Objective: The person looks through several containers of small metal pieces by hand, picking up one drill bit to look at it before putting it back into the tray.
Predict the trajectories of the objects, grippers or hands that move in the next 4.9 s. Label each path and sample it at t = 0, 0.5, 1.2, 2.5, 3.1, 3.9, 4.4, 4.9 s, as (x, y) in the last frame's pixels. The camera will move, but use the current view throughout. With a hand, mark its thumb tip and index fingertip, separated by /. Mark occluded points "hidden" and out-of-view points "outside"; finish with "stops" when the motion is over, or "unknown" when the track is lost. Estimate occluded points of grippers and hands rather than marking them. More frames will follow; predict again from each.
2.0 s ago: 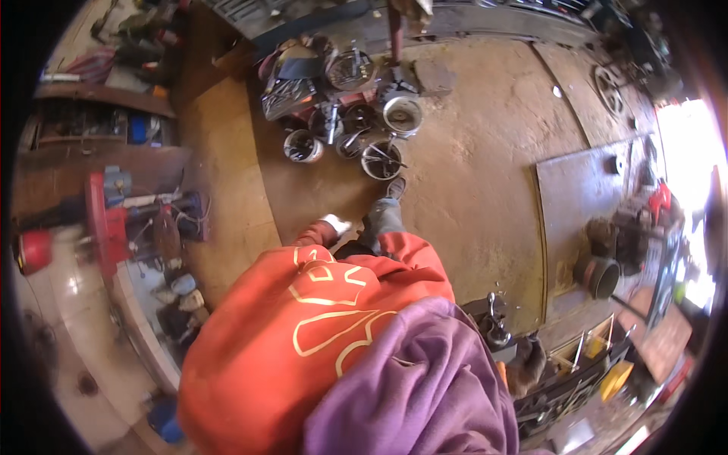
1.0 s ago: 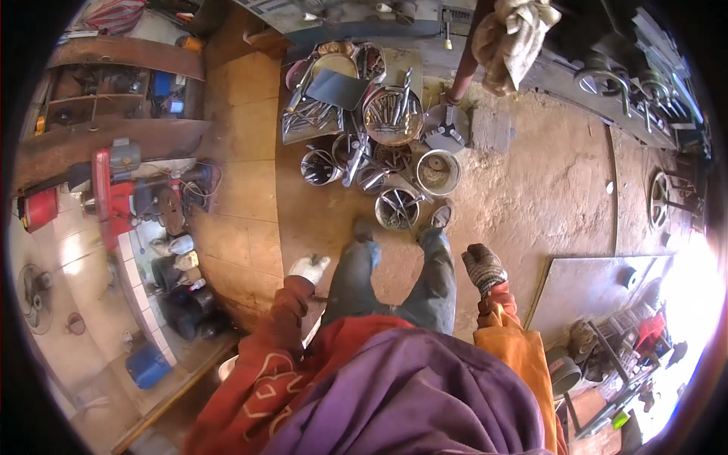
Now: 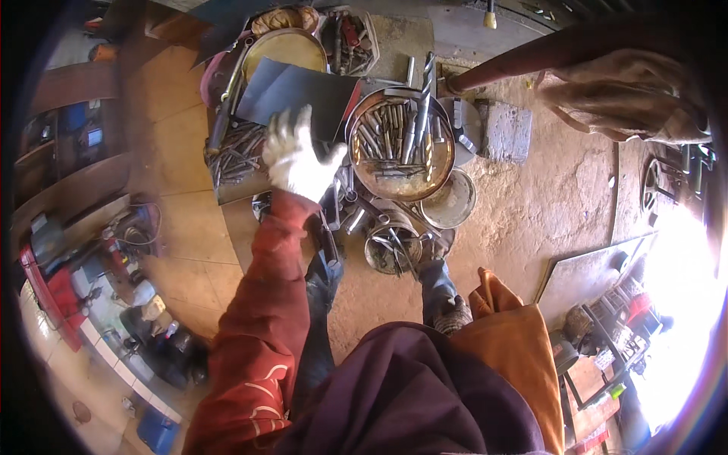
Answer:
gray sandpaper sheet: (296, 98) (268, 66) (254, 77) stops
shallow round tray of large drill bits: (400, 144) (400, 144) (400, 144) (400, 144) (397, 149) (417, 185) (349, 132) (296, 97)
left hand: (336, 140)/(311, 110) (260, 105)/(251, 96) (371, 186)/(358, 155) (363, 180)/(355, 172) (382, 194)/(383, 182) (397, 222)/(399, 208) (301, 179)/(335, 164) (272, 150)/(278, 118)
right hand: (443, 308)/(451, 303) (446, 300)/(453, 295) (447, 294)/(453, 288) (462, 243)/(465, 235) (450, 145)/(452, 145) (478, 184)/(471, 185) (488, 161)/(473, 145) (476, 117)/(478, 103)

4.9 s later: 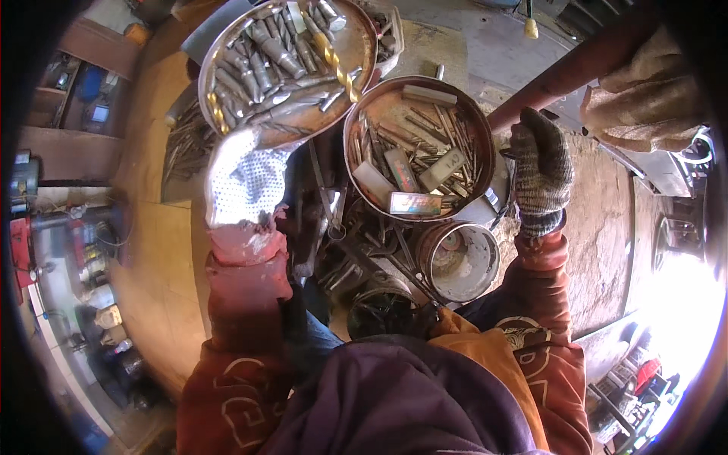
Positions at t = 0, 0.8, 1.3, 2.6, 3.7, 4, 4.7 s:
shallow round tray of large drill bits: (289, 68) (267, 69) (287, 62) (292, 63) (295, 60) (289, 61) (286, 64)
small case with orange and blue label: (415, 204) (415, 204) (389, 198) (418, 118) (412, 119) (413, 114) hidden
frosted plastic bit case: (373, 182) (373, 182) (373, 182) (373, 182) (401, 147) (424, 137) (405, 169)
left hand: (239, 134)/(261, 101) (233, 120)/(254, 101) (248, 106)/(267, 94) (258, 114)/(265, 90) (266, 121)/(269, 102) (263, 107)/(268, 82) (262, 106)/(272, 69)
right hand: (523, 133)/(523, 117) (465, 109)/(464, 85) (427, 160)/(422, 110) (447, 143)/(456, 83) (419, 158)/(412, 119) (459, 122)/(457, 82) (425, 175)/(418, 124)

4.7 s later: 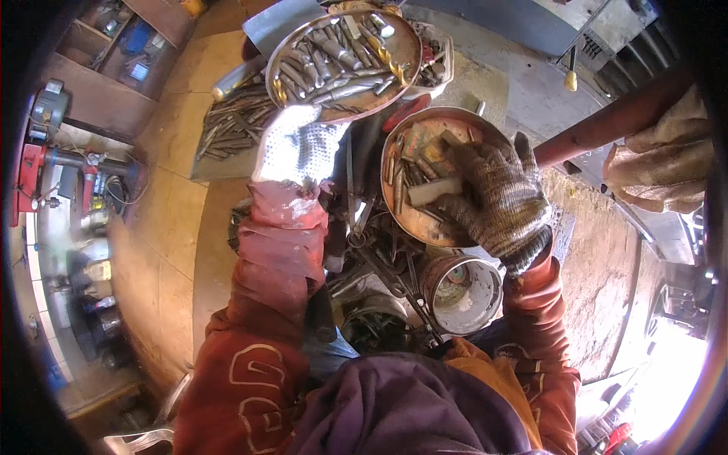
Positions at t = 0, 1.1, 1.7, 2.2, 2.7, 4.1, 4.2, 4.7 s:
frosted plastic bit case: (436, 191) (430, 208) (430, 208) (430, 208) (430, 208) (430, 208) (430, 208) (462, 173)
left hand: (313, 100)/(328, 67) (302, 107)/(315, 87) (293, 105)/(309, 92) (291, 105)/(310, 87) (291, 103)/(306, 81) (316, 98)/(331, 59) (313, 102)/(332, 65) (316, 96)/(332, 63)
right hand: (451, 201)/(455, 151) (495, 185)/(498, 144) (493, 177)/(490, 144) (492, 175)/(501, 138) (489, 175)/(497, 149) (491, 178)/(496, 147) (467, 198)/(465, 167) (479, 182)/(479, 151)

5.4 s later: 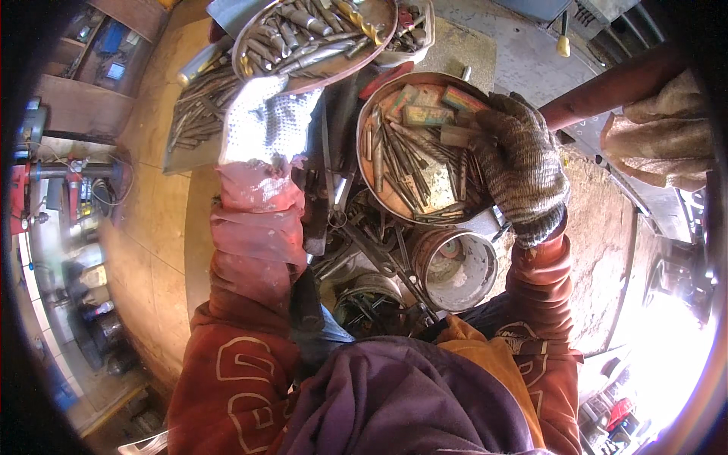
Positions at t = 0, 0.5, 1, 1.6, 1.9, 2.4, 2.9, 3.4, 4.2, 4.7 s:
small case with orange and blue label: (463, 100) (463, 100) (463, 100) (463, 100) (463, 100) (463, 121) (469, 135) (464, 155) (387, 157) (387, 157)
frosted plastic bit case: (458, 136) (459, 138) (456, 171) (454, 197) stops
clear plastic bit case with black marking: hidden hidden (466, 145) (448, 192) stops
left hand: (273, 60)/(290, 23) (272, 76)/(288, 36) (274, 80)/(288, 39) (276, 79)/(289, 41) (275, 78)/(287, 40) (274, 79)/(285, 40) (276, 80)/(286, 41) (276, 79)/(286, 38) (275, 80)/(285, 37) (277, 80)/(281, 32)
right hand: (473, 151)/(471, 124) (475, 140)/(469, 117) (461, 159)/(456, 133) (468, 149)/(480, 107) (474, 138)/(480, 96) (468, 136)/(469, 102) (474, 133)/(472, 110) (478, 140)/(480, 109) (486, 134)/(478, 114) (488, 141)/(478, 115)

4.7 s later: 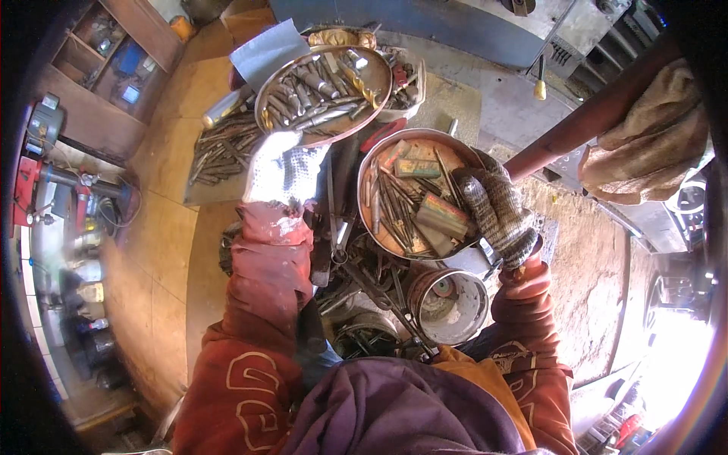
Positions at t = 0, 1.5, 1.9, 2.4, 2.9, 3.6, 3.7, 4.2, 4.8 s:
right hand: (472, 186)/(465, 163) (457, 205)/(470, 162) (512, 166)/(512, 146) (463, 212)/(468, 180) (485, 194)/(485, 172) (560, 156)/(518, 149) (552, 154)/(519, 148) (523, 164)/(515, 152) (519, 166)/(513, 158)

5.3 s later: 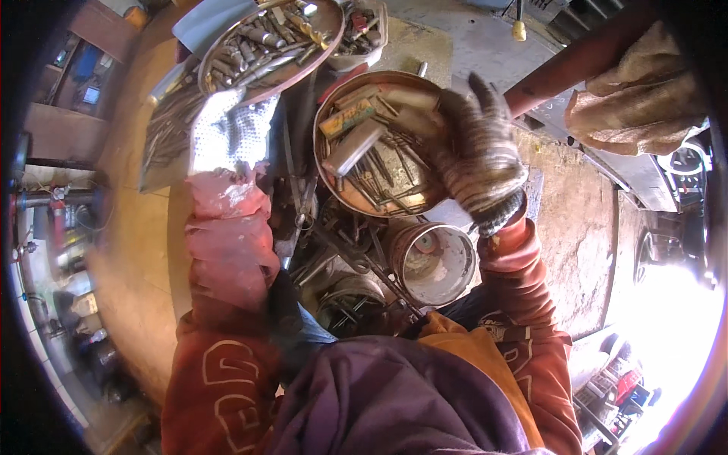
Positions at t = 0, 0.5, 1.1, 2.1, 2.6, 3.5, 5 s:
right hand: (430, 133)/(447, 94) (451, 133)/(455, 104) (451, 128)/(451, 105) (451, 134)/(452, 106) (448, 134)/(450, 105) (448, 137)/(450, 105) (453, 129)/(453, 107)

